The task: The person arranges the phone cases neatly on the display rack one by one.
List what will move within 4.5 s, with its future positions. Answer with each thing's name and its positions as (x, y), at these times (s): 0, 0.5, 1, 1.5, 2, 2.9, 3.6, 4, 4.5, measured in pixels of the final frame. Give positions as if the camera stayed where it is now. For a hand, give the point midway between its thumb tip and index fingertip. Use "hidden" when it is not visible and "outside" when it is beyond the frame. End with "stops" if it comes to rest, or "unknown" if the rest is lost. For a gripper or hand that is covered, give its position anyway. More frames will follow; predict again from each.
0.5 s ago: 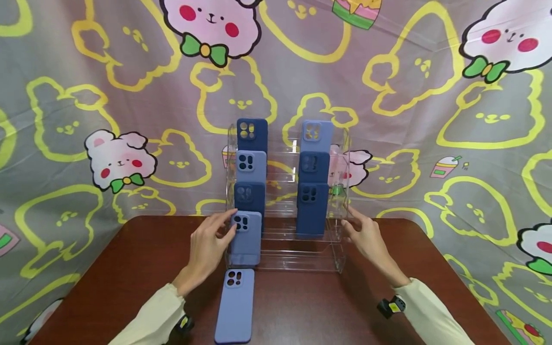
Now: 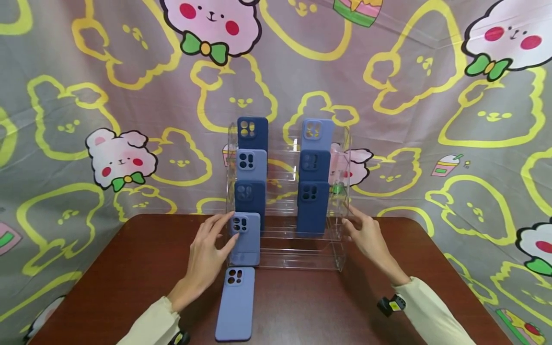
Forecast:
light blue phone case: (235, 304) (235, 304) (235, 304) (235, 304) (237, 306) (235, 311) (241, 309) (257, 293) (278, 250)
left hand: (235, 225) (228, 230) (223, 250) (230, 273) (237, 287) (241, 287) (245, 279) (252, 261) (267, 228)

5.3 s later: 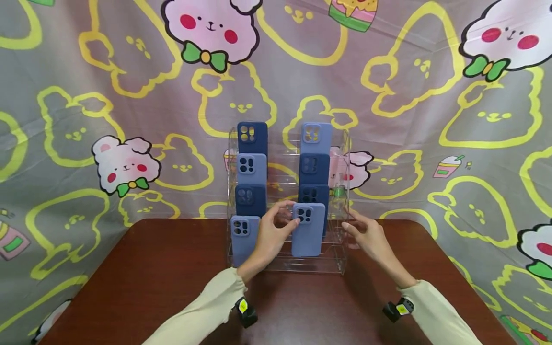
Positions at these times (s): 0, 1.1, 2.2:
light blue phone case: (308, 230) (319, 244) (317, 243)
left hand: (297, 212) (310, 225) (299, 238)

